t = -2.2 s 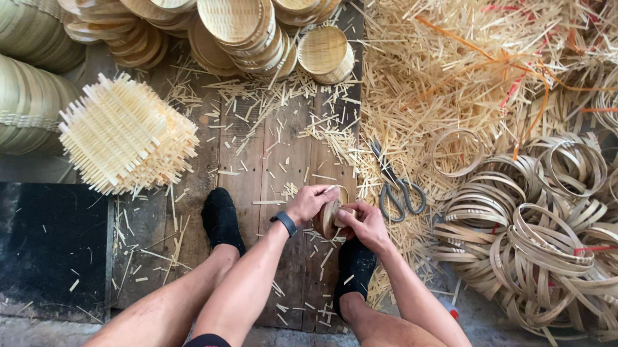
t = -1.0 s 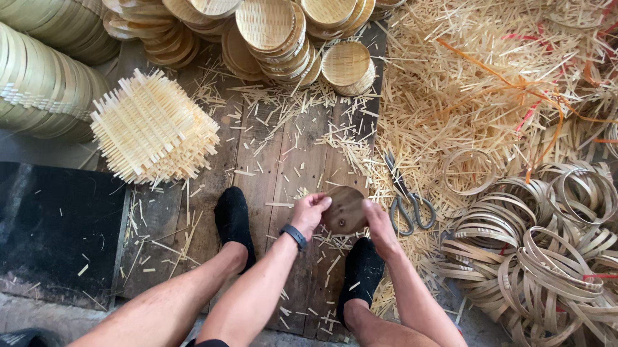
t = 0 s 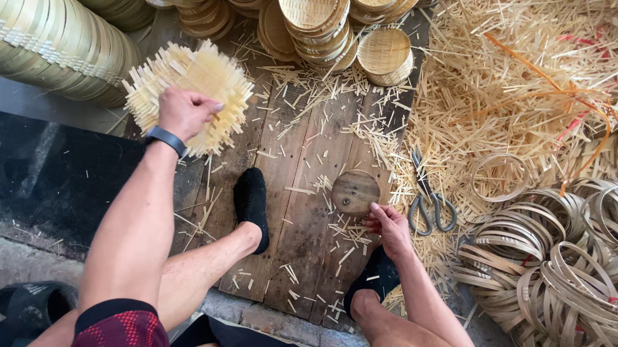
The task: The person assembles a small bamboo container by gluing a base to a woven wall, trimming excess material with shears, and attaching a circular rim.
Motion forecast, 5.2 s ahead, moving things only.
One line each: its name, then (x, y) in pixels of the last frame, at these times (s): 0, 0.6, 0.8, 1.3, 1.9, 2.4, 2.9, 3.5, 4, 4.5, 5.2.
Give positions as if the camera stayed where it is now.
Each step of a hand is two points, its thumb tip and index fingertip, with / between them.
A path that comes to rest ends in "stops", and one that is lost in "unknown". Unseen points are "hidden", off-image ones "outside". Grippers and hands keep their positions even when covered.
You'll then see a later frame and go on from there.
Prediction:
woven bamboo mat: (205, 92) (341, 130) (360, 191) (359, 195) (357, 197) (370, 195) stops
thin bamboo ring: (499, 177) (499, 177) (499, 177) (499, 177) (499, 177) (504, 182) (453, 163) (427, 218) (405, 229) (393, 197) (385, 218)
thin bamboo ring: hidden hidden hidden hidden hidden (491, 180) (517, 196) (496, 187) stops
left hand: (217, 104)/(214, 106) (335, 175)/(340, 177) (353, 233)/(355, 227) (330, 190)/(326, 185) (330, 192)/(327, 186) (335, 162)/(324, 147) (419, 169)/(426, 165) (428, 170)/(400, 186) (382, 153)/(385, 200) (369, 161)/(370, 175) (386, 187)/(376, 193)
right hand: (375, 207)/(371, 209) (416, 199)/(393, 197) (394, 196)/(388, 199) (380, 206)/(386, 196) (430, 190)/(433, 193) (472, 195)/(472, 197) (516, 222)/(516, 219) (428, 203)/(436, 192) (406, 210)/(399, 193) (432, 196)/(410, 196) (402, 193)/(412, 218)

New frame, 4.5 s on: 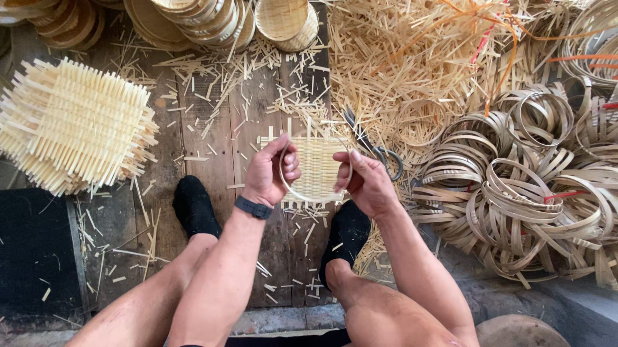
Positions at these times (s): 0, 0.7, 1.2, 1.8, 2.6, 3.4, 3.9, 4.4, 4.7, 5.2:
woven bamboo mat: (311, 166) (311, 166) (311, 166) (311, 166) (311, 166) (311, 166) (311, 166) (305, 165) (303, 165) (298, 163)
thin bamboo ring: (315, 166) (316, 188) (317, 177) (297, 169) (294, 168) (296, 169) (296, 168) (304, 168) (301, 168) (298, 167)
left hand: (283, 134)/(290, 148) (313, 155)/(305, 164) (286, 157)/(287, 150) (273, 166)/(269, 160) (272, 167)/(259, 161) (273, 166)/(266, 163) (274, 162)/(268, 159) (307, 143)/(308, 138) (305, 135)/(304, 137) (304, 136)/(299, 143)
right hand: (355, 151)/(336, 157) (328, 157)/(345, 179) (353, 169)/(353, 165) (322, 161)/(327, 158) (321, 160)/(352, 141) (320, 160)/(324, 159) (321, 163)/(324, 160) (292, 185)/(291, 198) (292, 190)/(295, 201) (317, 148)/(321, 160)

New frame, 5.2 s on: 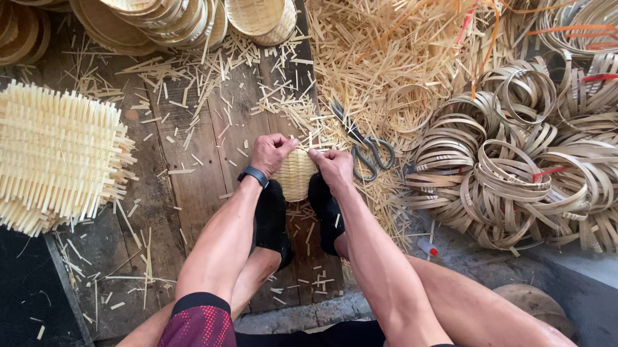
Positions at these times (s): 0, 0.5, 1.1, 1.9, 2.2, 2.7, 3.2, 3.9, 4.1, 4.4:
round wooden mold with block handle: hidden (308, 187) (328, 177) (315, 155) (318, 154) (315, 157) (312, 156) (322, 163) (317, 161) (317, 163)
woven bamboo mat: (295, 171) (303, 150) (314, 171) (301, 141) (306, 141) (302, 143) (298, 140) (305, 148) (301, 146) (300, 148)
thin bamboo ring: (295, 173) (297, 154) (302, 168) (301, 157) (304, 156) (301, 157) (298, 155) (306, 163) stops
metal shears: (361, 142) (361, 142) (366, 151) (346, 165) (350, 155) (353, 152) (352, 149) (345, 153) (352, 152) (346, 153)
left hand: (296, 141)/(293, 148) (291, 166)/(293, 157) (301, 182)/(309, 155) (318, 165)/(295, 147) (319, 168)/(301, 145) (311, 171)/(300, 144) (304, 172)/(291, 140) (300, 173)/(307, 154) (300, 175)/(303, 153) (306, 172)/(303, 149)
right hand: (312, 152)/(316, 163) (418, 133)/(438, 138) (367, 175)/(379, 165) (359, 175)/(372, 171) (364, 162)/(375, 153) (374, 155)/(379, 151) (368, 155)/(379, 151) (357, 161)/(371, 145) (368, 156)/(378, 150) (362, 157)/(373, 147)

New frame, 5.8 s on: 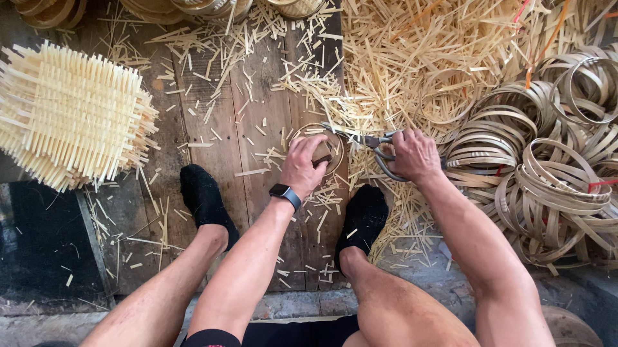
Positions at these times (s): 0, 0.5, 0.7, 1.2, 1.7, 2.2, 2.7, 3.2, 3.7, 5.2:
round wooden mold with block handle: (318, 151) (320, 154) (321, 151) (336, 159) (336, 159) (345, 161) (330, 161) (311, 179) (311, 184) (290, 186)
woven bamboo mat: (318, 138) (320, 143) (320, 142) (323, 143) (335, 158) (335, 151) (323, 142) (322, 152) (306, 161) hidden
thin bamboo ring: (318, 151) (319, 156) (319, 154) (321, 154) (334, 169) (334, 159) (323, 154) (323, 158) (306, 161) hidden
metal shears: (371, 142) (375, 143) (362, 147) (390, 127) stops
woven bamboo mat: (82, 111) (82, 111) (82, 111) (82, 111) (82, 111) (82, 111) (82, 111) (82, 111) (82, 111) (51, 89)
left hand: (324, 163)/(324, 138) (314, 165)/(331, 149) (314, 164)/(330, 149) (306, 137)/(300, 122) (323, 156)/(317, 147) (313, 168)/(318, 169) (307, 165)/(307, 161) (313, 143)/(316, 138) (290, 134)/(294, 148) (75, 106)/(91, 112)
right hand: (384, 151)/(403, 140) (385, 153)/(402, 146) (370, 161)/(392, 144) (389, 154)/(407, 136) (350, 153)/(358, 157) (352, 166)/(354, 172) (352, 155)/(366, 154) (326, 168)/(336, 162) (342, 165)/(342, 160) (349, 147)/(344, 149)

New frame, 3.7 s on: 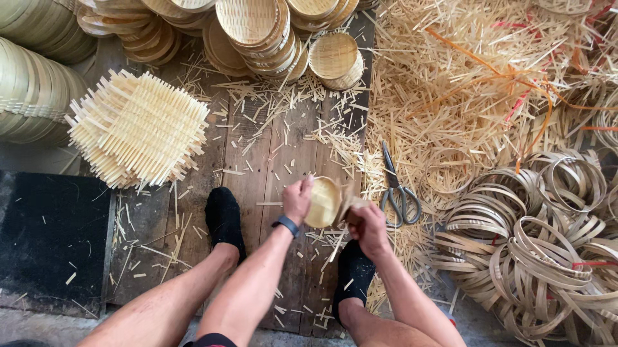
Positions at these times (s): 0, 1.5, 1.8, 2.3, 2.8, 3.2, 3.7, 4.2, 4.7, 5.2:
round wooden mold with block handle: (346, 206) (328, 205) (328, 205) hidden hidden hidden hidden hidden hidden hidden
thin bamboo ring: (450, 166) (450, 166) (450, 166) (450, 166) (450, 166) (450, 166) (461, 188) (391, 186) (372, 243) (375, 244)
woven bamboo mat: (145, 127) (142, 105) (321, 172) (329, 192) (327, 194) (324, 196) (324, 191) stops
woven bamboo mat: hidden (157, 126) (210, 126) stops
left hand: (312, 176)/(312, 190) (154, 121)/(162, 128) (315, 204)/(325, 196) (307, 191)/(301, 182) (308, 195)/(307, 190) (304, 198)/(303, 192) (287, 176)/(264, 159) (338, 163)/(341, 164) (340, 172)/(347, 200) (331, 175)/(333, 209)
right hand: (356, 209)/(356, 205) (364, 196)/(358, 197) (376, 184)/(361, 187) (353, 199)/(358, 195) (352, 200)/(358, 197) (347, 202)/(352, 197) (441, 186)/(443, 185) (400, 198)/(403, 183) (350, 216)/(349, 205) (342, 219)/(346, 209)

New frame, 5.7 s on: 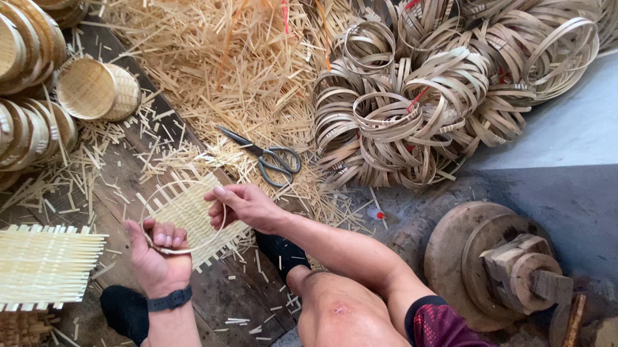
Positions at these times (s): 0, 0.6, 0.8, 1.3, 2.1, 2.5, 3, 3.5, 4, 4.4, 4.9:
thin bamboo ring: (183, 217) (211, 248) (201, 250) (179, 268) (183, 249) (188, 247) (195, 247) (197, 241) (199, 223) (203, 217) (204, 216)
woven bamboo mat: (196, 222) (196, 222) (196, 222) (196, 222) (196, 222) (196, 222) (196, 222) (196, 222) (199, 209) (206, 209) (206, 208)
left hand: (131, 222)/(159, 229) (187, 221)/(183, 236) (179, 222)/(181, 235) (153, 233)/(169, 247) (172, 249)/(168, 250) (173, 247)/(169, 242) (180, 246)/(172, 244) (182, 246)/(174, 245) (186, 200)/(182, 194) (189, 190)/(187, 191) (190, 187)/(189, 191)
right hand: (211, 192)/(205, 204) (205, 212)/(237, 218) (202, 207)/(224, 222) (201, 220)/(208, 226) (213, 214)/(212, 208) (215, 214)/(217, 208) (216, 214)/(218, 208) (219, 211)/(220, 206) (208, 238)/(221, 256) (215, 232)/(222, 243) (214, 225)/(221, 236)

